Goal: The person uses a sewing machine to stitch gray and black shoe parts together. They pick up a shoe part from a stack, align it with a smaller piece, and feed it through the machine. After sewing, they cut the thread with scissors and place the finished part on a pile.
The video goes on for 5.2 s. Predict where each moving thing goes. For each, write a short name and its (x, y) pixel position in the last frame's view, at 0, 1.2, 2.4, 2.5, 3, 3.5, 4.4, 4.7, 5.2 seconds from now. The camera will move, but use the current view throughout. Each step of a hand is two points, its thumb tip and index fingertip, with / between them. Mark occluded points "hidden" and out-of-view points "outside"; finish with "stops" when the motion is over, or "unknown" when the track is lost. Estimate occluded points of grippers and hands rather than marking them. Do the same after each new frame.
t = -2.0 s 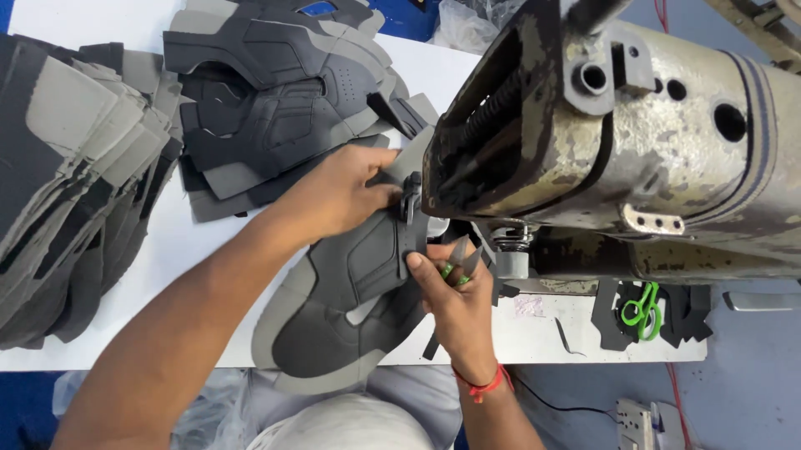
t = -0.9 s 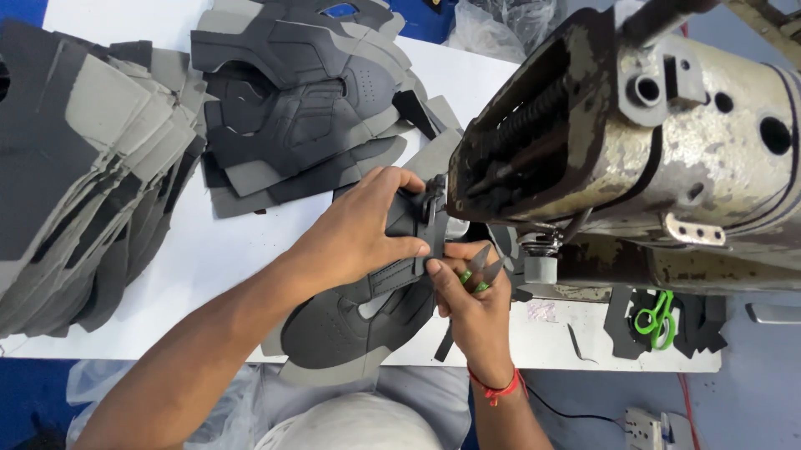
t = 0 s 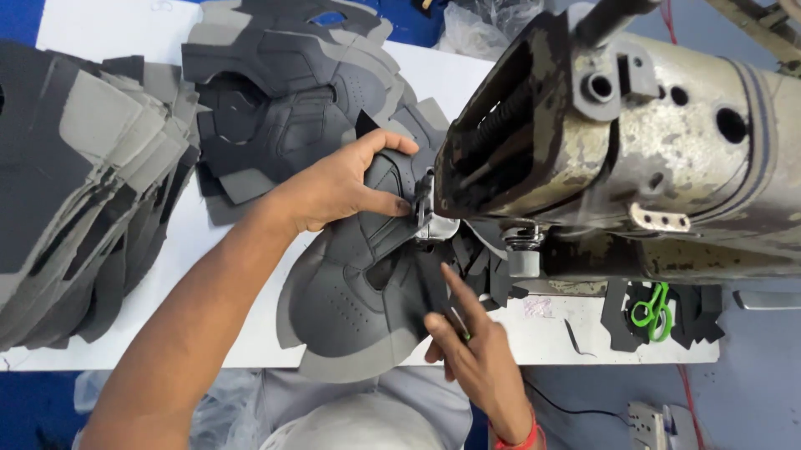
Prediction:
green-handled thread snips: (463, 330) (518, 336) (610, 331) (610, 334) (535, 354) (441, 319) (342, 294) (371, 386) (486, 301)
gray and black shoe upper: (369, 281) (434, 269) (412, 256) (412, 256) (412, 256) (414, 259) (383, 385) (383, 385) (398, 287)
gray and black shoe upper: (419, 125) (419, 125) (419, 125) (419, 125) (381, 126) (125, 123) (184, 122) (261, 74) (275, 114)
left hand: (406, 218)/(416, 157) (396, 216)/(361, 163) (385, 304)/(380, 271) (307, 282)/(309, 274) (337, 147)/(385, 155) (206, 181)/(141, 188) (294, 237)/(197, 248) (301, 119)/(240, 69) (408, 292)/(406, 265)
right hand: (428, 314)/(441, 267) (473, 310)/(498, 285) (574, 294)/(592, 281) (576, 301)/(579, 292) (559, 334)/(517, 313) (415, 327)/(441, 303) (295, 287)/(324, 274) (332, 411)/(352, 369) (453, 290)/(475, 243)

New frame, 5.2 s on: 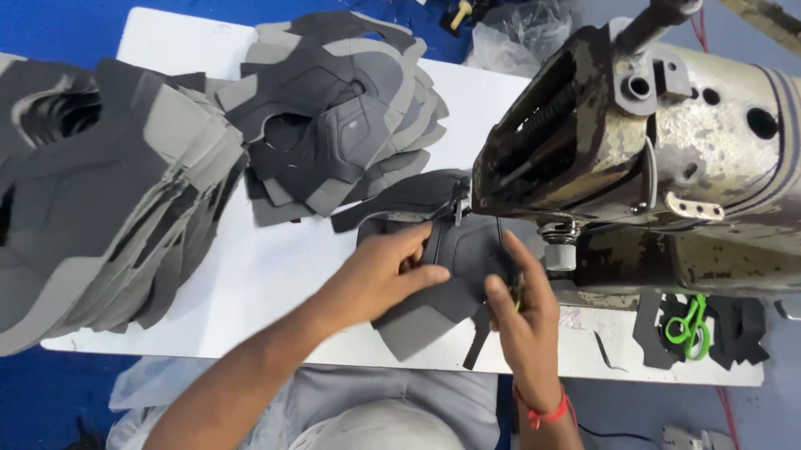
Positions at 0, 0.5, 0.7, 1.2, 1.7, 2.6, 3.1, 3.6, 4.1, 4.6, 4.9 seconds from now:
green-handled thread snips: (517, 294) (513, 269) (516, 250) (523, 238) (525, 237) (527, 238) (525, 239) (515, 253) (540, 263) (561, 290) (581, 284)
gray and black shoe upper: (444, 262) (451, 246) (455, 232) (460, 214) (464, 203) (438, 219) (451, 215) (461, 181) (449, 165) (433, 174) (437, 164)
left hand: (445, 278)/(442, 254) (441, 267)/(436, 207) (447, 248)/(441, 185) (456, 234)/(439, 170) (469, 266)/(436, 173) (443, 246)/(442, 240) (451, 248)/(444, 246) (445, 213)/(431, 205) (445, 193)/(426, 169) (425, 190)/(424, 202) (421, 218)/(421, 227)
right hand: (485, 281)/(507, 239) (479, 259)/(492, 226) (483, 243)/(494, 216) (494, 217)/(496, 237) (486, 225)/(496, 241) (485, 228)/(496, 243) (484, 239)/(494, 231) (478, 233)/(494, 214) (511, 247)/(514, 240) (540, 279)/(537, 275) (555, 251)/(562, 244)

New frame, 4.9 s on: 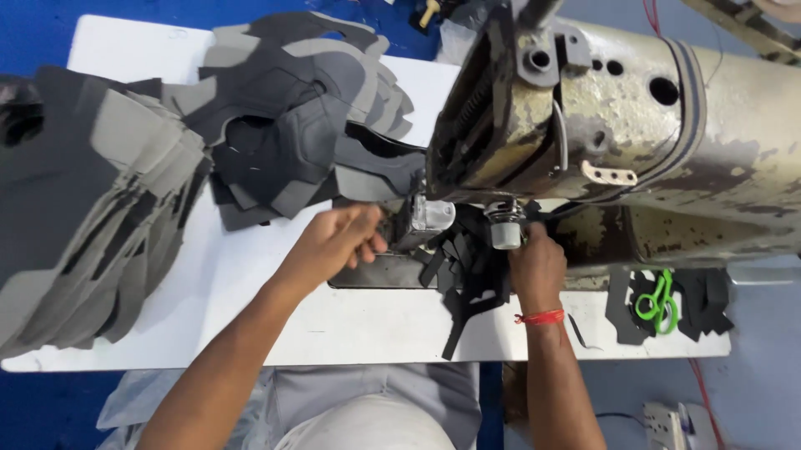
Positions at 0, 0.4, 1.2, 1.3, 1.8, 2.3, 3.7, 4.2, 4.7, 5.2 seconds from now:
green-handled thread snips: (545, 269) (566, 260) (485, 313) (482, 303) (436, 316) (429, 336) (548, 345) (538, 355) (446, 318) (444, 313)
gray and black shoe upper: (60, 181) (60, 181) (60, 181) (60, 181) (60, 181) (47, 185) (446, 299) (408, 297) (401, 303) (390, 302)
small black Y-shaped piece: hidden (544, 246) (411, 277) (397, 289) (378, 273) (378, 331) (511, 330) (487, 283) (390, 315) (372, 279)
left hand: (374, 216)/(380, 225) (320, 292)/(322, 271) (369, 296)/(368, 285) (376, 321)/(372, 304) (304, 302)/(307, 288) outside (370, 300)/(375, 275) (379, 300)/(375, 275) (389, 311)/(379, 283) (352, 286)/(357, 277)
right hand: (522, 240)/(528, 233) (531, 257)/(562, 237) (448, 307)/(444, 299) (447, 297)/(443, 289) (400, 319)/(397, 317) (398, 338)/(393, 331) (512, 330)/(515, 341) (505, 330)/(512, 307) (417, 312)/(414, 292) (416, 312)/(406, 293)

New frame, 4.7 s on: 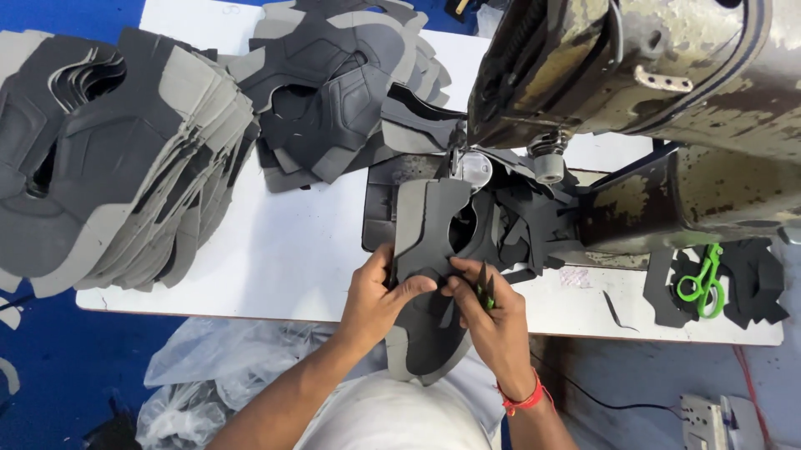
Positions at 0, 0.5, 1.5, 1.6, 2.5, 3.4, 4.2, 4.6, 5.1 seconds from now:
green-handled thread snips: (486, 290) (483, 287) (485, 287) (485, 287) (512, 330) (510, 328) (512, 301) (514, 295) (515, 281)
gray and black shoe upper: (436, 281) (424, 281) (427, 281) (427, 279) (468, 284) (464, 290) (454, 293) (453, 288) (453, 279)
small black Y-shaped piece: (429, 285) (411, 250) (413, 250) (413, 248) (456, 269) (453, 262) (452, 239) (453, 231) (453, 224)
left hand: (430, 278)/(419, 253) (393, 255)/(397, 247) (396, 254)/(397, 251) (396, 256)/(398, 252) (432, 272)/(427, 251) (444, 254)/(432, 243) (444, 206)/(439, 194) (447, 196)/(442, 189) (448, 202)/(430, 167)
right hand: (457, 283)/(454, 264) (455, 284)/(445, 266) (459, 282)/(447, 267) (458, 280)/(445, 268) (472, 314)/(480, 300) (473, 317)/(477, 303) (470, 293)/(475, 279) (473, 286)/(478, 273) (473, 275)/(478, 264)

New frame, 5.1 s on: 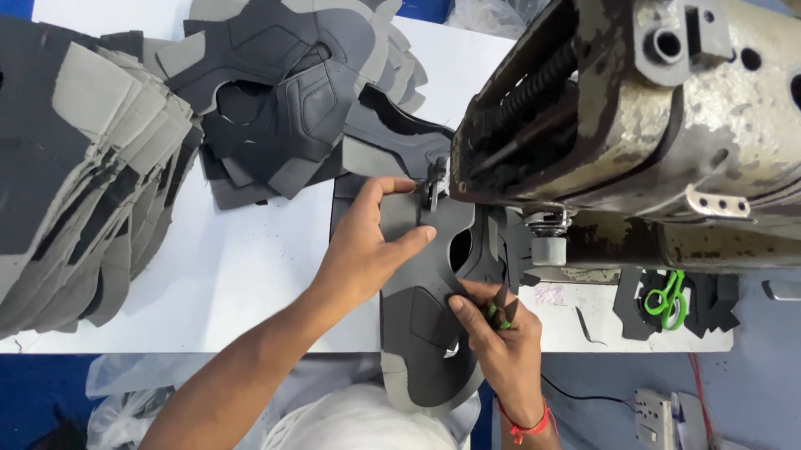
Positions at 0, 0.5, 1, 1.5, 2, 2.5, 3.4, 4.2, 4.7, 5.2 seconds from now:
green-handled thread snips: (499, 311) (504, 282) (496, 249) (485, 247) (483, 253) (484, 253) (594, 390) (566, 383) (539, 336) (552, 326)
gray and black shoe upper: (432, 294) (433, 286) (414, 269) (385, 275) (375, 278) (375, 270) (445, 250) (450, 246) stops
small black Y-shaped piece: (434, 250) (434, 232) (436, 216) (440, 218) (432, 227) (437, 218) (426, 185) (423, 169) stops
left hand: (430, 233)/(409, 187) (411, 242)/(394, 226) (411, 195)/(406, 159) (424, 181)/(428, 130) (426, 225)/(409, 176) (427, 228)/(417, 165) (422, 203)/(386, 151) (419, 194)/(387, 142) (417, 197)/(383, 149) (418, 194)/(379, 150)
right hand: (455, 304)/(460, 289) (457, 276)/(461, 262) (452, 246)/(462, 243) (440, 238)/(449, 239) (440, 247)/(442, 233) (439, 246)/(451, 230) (552, 346)/(566, 345) (517, 351)/(524, 353) (504, 307)/(533, 275) (511, 297)/(531, 269)

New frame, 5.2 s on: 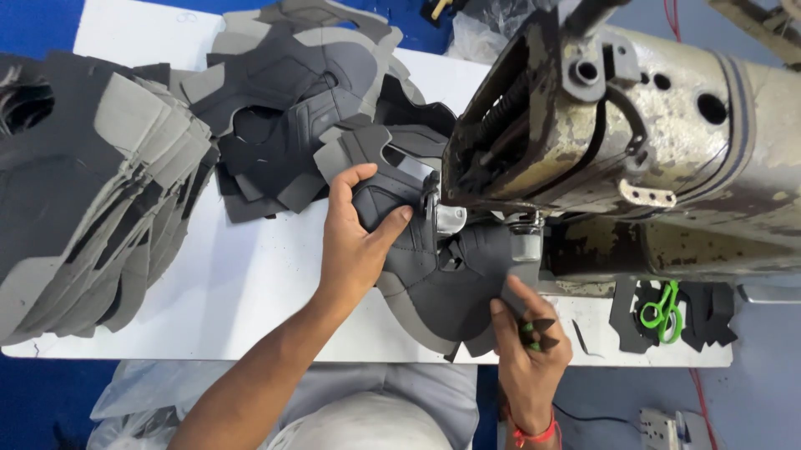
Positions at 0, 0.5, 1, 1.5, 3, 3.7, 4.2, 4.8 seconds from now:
green-handled thread snips: (537, 335) (527, 341) (568, 280) (557, 279) (446, 345) (509, 269) (508, 258) (504, 255)
gray and black shoe upper: (413, 115) (413, 115) (413, 115) (416, 124) (293, 76) stops
gray and black shoe upper: (441, 260) (440, 260) (419, 244) (424, 250) (424, 259) (434, 251) (430, 241) (424, 240)
left hand: (408, 210)/(374, 171) (410, 208)/(382, 165) (391, 286)/(389, 258) (406, 161)/(380, 168) (408, 224)/(402, 192) (436, 253)/(421, 204) (435, 234)/(417, 174) (428, 253)/(406, 180)
right hand: (498, 308)/(517, 281) (490, 313)/(502, 289) (537, 271)/(558, 248) (524, 265)/(543, 248) (411, 337)/(425, 299) (471, 261)/(479, 235) (474, 240)/(480, 217) (471, 241)/(469, 218)

